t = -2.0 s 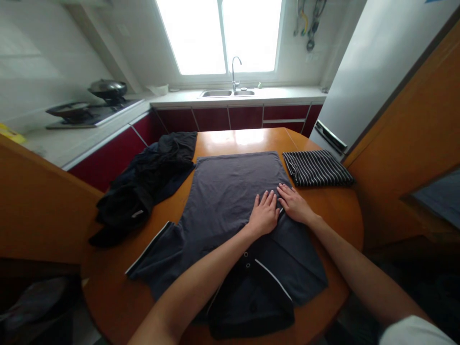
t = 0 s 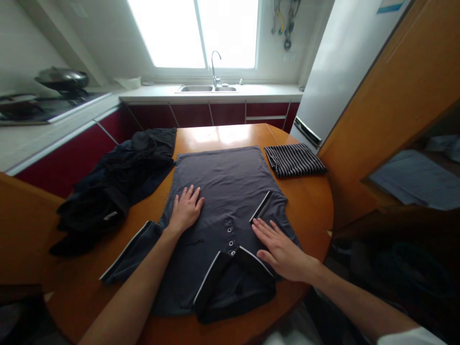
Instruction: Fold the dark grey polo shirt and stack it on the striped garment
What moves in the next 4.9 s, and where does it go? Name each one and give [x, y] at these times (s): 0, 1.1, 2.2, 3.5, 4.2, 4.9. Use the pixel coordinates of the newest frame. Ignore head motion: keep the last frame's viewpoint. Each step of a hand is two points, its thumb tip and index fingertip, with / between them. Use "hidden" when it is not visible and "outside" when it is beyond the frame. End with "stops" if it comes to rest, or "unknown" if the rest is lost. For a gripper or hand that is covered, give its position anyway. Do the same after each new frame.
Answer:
left hand: [202, 198]/[199, 188] [202, 198]/[199, 188] [202, 199]/[200, 189] [120, 265]/[117, 274] [172, 222]/[170, 224] [168, 218]/[167, 218]
right hand: [258, 247]/[253, 222] [273, 258]/[270, 227] [270, 213]/[270, 194] [244, 207]/[239, 197] [194, 241]/[188, 237] [198, 240]/[188, 230]

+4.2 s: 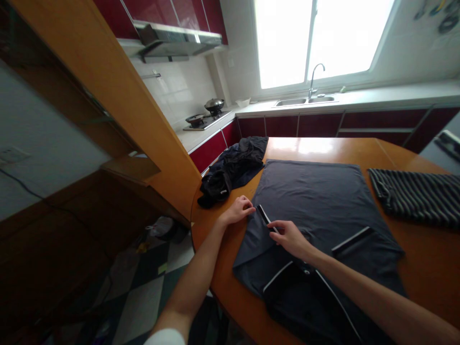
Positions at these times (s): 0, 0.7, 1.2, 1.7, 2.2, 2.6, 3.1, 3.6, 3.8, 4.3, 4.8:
left hand: [256, 209]/[253, 209] [254, 204]/[253, 204] [260, 239]/[265, 224] [253, 244]/[263, 233] [270, 233]/[272, 216] [267, 225]/[266, 208] [274, 225]/[278, 210] [280, 221]/[278, 207] stops
right hand: [270, 233]/[266, 227] [274, 233]/[268, 221] [369, 208]/[361, 202] [367, 247]/[361, 228] [366, 247]/[365, 230] [369, 246]/[371, 227] [354, 242]/[359, 224] [330, 237]/[344, 221] [336, 234]/[346, 220] [342, 235]/[356, 222] [344, 235]/[356, 223]

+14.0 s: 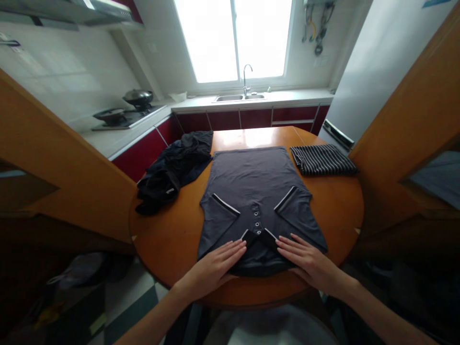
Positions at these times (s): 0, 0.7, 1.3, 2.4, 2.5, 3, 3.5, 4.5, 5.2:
left hand: [237, 273]/[250, 249] [237, 233]/[238, 233] [225, 231]/[227, 225] [203, 251]/[202, 251] [203, 249]/[207, 242] [260, 259]/[261, 229] [228, 245]/[233, 225] [256, 261]/[255, 231] [216, 266]/[227, 246]
right hand: [289, 268]/[274, 251] [283, 227]/[278, 228] [285, 224]/[284, 216] [320, 240]/[324, 244] [317, 239]/[318, 235] [269, 250]/[262, 224] [269, 250]/[263, 223] [277, 253]/[268, 228] [304, 249]/[287, 237]

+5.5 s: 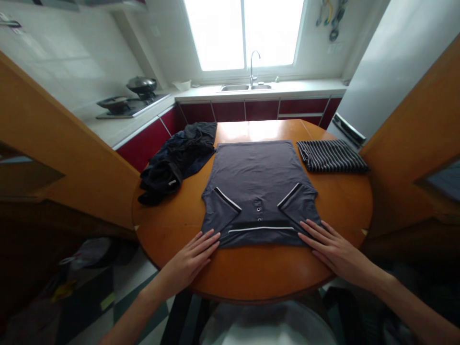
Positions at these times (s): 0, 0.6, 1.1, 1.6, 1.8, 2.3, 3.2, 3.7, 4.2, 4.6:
dark grey polo shirt: [259, 190] [259, 190] [259, 190] [260, 202] [260, 200] [260, 184] [256, 179] stops
left hand: [207, 257]/[223, 243] [200, 251]/[217, 244] [199, 248]/[212, 246] [196, 261]/[208, 257] [201, 241]/[206, 244] [217, 184]/[211, 193] [217, 174]/[217, 178] [218, 171]/[218, 174] [255, 186]/[256, 174] [239, 183]/[235, 172]
right hand: [314, 249]/[297, 236] [329, 245]/[307, 237] [329, 245]/[314, 239] [340, 259]/[324, 254] [335, 243]/[323, 241] [306, 183]/[304, 188] [297, 172]/[296, 174] [293, 169]/[293, 172] [261, 183]/[259, 172] [274, 182]/[277, 171]

